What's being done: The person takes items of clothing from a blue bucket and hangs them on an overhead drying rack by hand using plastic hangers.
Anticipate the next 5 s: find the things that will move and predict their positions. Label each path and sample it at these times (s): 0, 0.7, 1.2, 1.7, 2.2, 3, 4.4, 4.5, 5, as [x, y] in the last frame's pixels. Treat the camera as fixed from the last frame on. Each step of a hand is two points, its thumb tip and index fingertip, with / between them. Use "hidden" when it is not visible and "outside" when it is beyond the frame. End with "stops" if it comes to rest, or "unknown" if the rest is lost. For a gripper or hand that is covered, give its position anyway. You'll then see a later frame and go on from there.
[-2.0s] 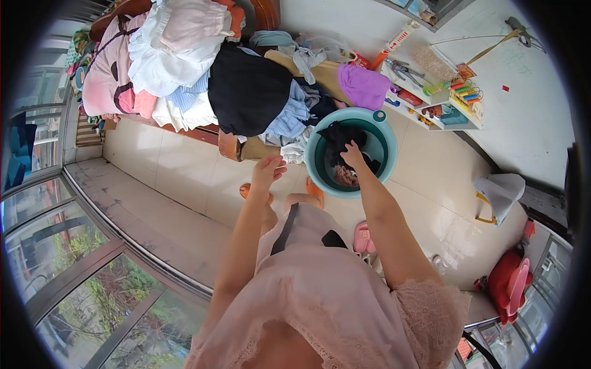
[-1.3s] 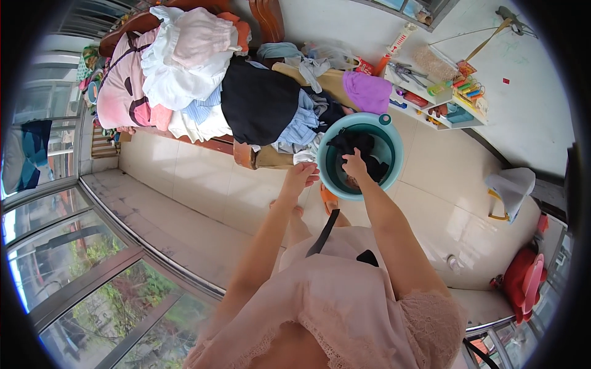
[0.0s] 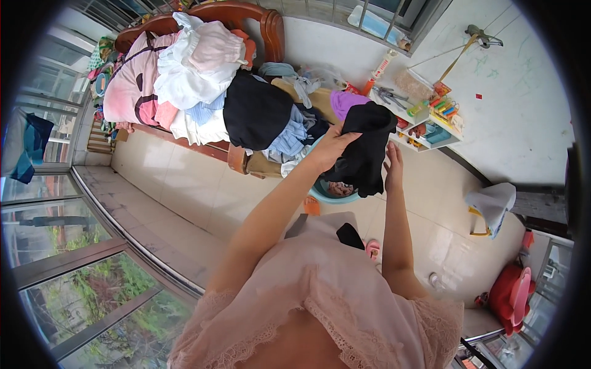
black top with buckle: [364, 148] [346, 165] [351, 174] [336, 177] [167, 186] [102, 185] [72, 168] [71, 168] [62, 164]
left hand: [359, 133]/[363, 126] [333, 146]/[344, 152] [344, 144]/[349, 151] [315, 150]/[322, 155] [142, 191]/[152, 186] [82, 197]/[90, 184] [79, 183]/[80, 185] [79, 181]/[79, 186] [54, 179]/[53, 179]
right hand: [393, 145]/[390, 143] [358, 151]/[351, 149] [367, 152]/[370, 145] [336, 150]/[334, 150] [173, 168]/[179, 150] [91, 181]/[92, 177] [48, 161]/[49, 159] [47, 162]/[48, 160] [44, 153]/[44, 152]

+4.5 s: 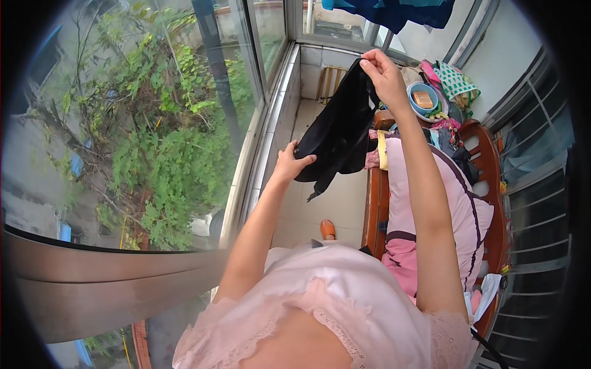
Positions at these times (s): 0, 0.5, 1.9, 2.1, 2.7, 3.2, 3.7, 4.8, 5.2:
black top with buckle: [339, 127] [357, 111] [359, 80] [359, 86] [358, 80] [352, 64] [344, 63] [324, 47] [323, 49]
pale pink hanger: hidden hidden hidden hidden hidden hidden hidden [428, 12] [385, 1]
left hand: [315, 156]/[300, 139] [319, 85]/[320, 81] [387, 94]/[360, 65] [375, 78]/[359, 62] [338, 34]/[336, 29] [362, 10]/[360, 17] outside/[356, 2] outside outside
right hand: [366, 65]/[367, 65] [388, 55]/[389, 53] [380, 38]/[377, 35] [373, 31]/[371, 30] [379, 28]/[379, 26] outside/[389, 1] unknown

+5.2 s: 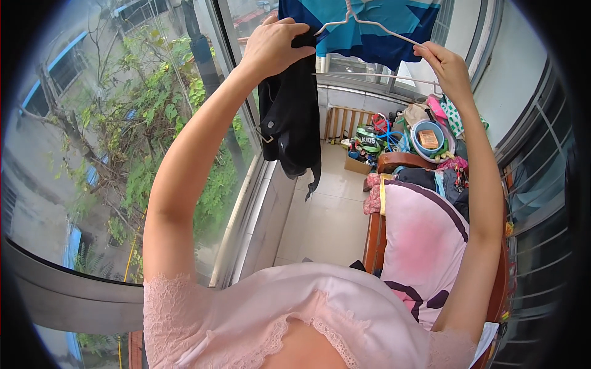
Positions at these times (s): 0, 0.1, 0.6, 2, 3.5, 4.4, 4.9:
black top with buckle: [291, 106] [291, 111] [291, 123] [320, 135] [334, 107] outside outside
pale pink hanger: [360, 39] [356, 38] [383, 52] [322, 77] [339, 43] hidden hidden
left hand: [313, 46]/[303, 29] [312, 41]/[298, 34] [310, 37]/[307, 39] [279, 73]/[274, 76] [300, 41]/[290, 46] outside outside
right hand: [421, 49]/[419, 52] [412, 51]/[410, 52] [336, 186]/[339, 163] [391, 80]/[390, 77] [386, 53]/[402, 52] unknown

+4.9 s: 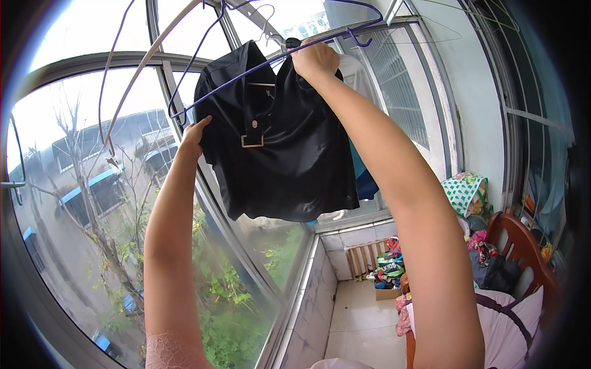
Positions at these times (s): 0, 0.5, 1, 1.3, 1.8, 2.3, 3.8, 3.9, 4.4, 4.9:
black top with buckle: [277, 143] [262, 155] [275, 159] [277, 156] [276, 165] [278, 168] [266, 190] stops
pale pink hanger: [272, 48] [251, 64] [279, 64] [273, 60] [265, 68] [296, 72] hidden hidden hidden hidden
left hand: [210, 116]/[211, 121] [206, 139]/[209, 145] [234, 157]/[234, 162] [253, 143]/[251, 144] [261, 147]/[254, 149] [249, 172]/[245, 171] [327, 323]/[332, 319] [317, 337]/[322, 332] outside outside
right hand: [293, 50]/[304, 56] [273, 65]/[291, 61] [297, 50]/[311, 41] [289, 41]/[303, 37] [278, 44]/[289, 36] [303, 43]/[317, 19] [323, 338]/[326, 314] [317, 351]/[319, 327] outside outside

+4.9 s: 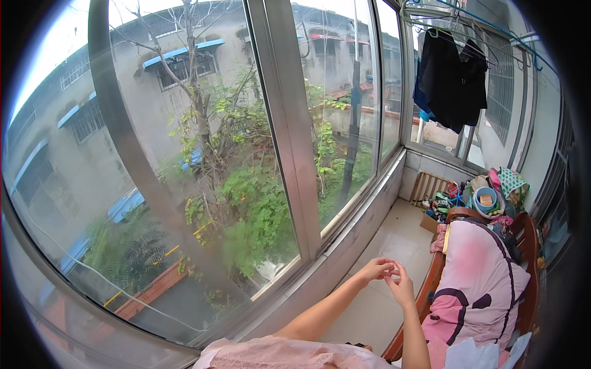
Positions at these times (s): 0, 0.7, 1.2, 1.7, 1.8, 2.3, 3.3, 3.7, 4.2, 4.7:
left hand: [392, 264]/[393, 263] [342, 327]/[345, 327] outside outside outside outside outside outside outside unknown
right hand: [387, 279]/[396, 262] [328, 351]/[344, 333] outside outside outside unknown

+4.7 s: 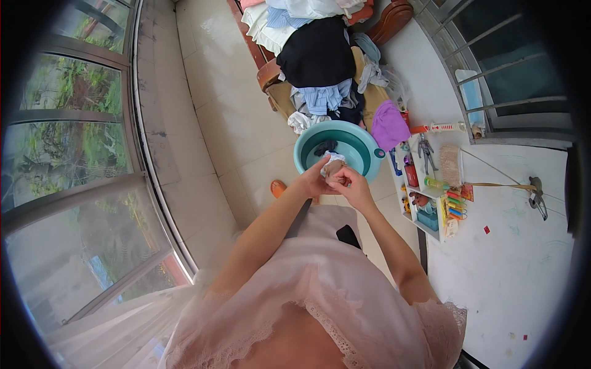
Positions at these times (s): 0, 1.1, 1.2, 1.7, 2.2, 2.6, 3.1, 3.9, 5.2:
beige underwear: [335, 170] [292, 131] [242, 105] [128, 66] [111, 43] [119, 2] outside hidden hidden
left hand: [329, 161]/[337, 170] [286, 121]/[295, 127] [225, 99]/[233, 99] [119, 79]/[122, 76] [96, 53]/[99, 56] [103, 18]/[104, 18] outside unknown
right hand: [333, 184]/[338, 180] [312, 131]/[309, 126] [274, 103]/[272, 95] [156, 24]/[159, 28] [127, 8]/[134, 6] outside unknown

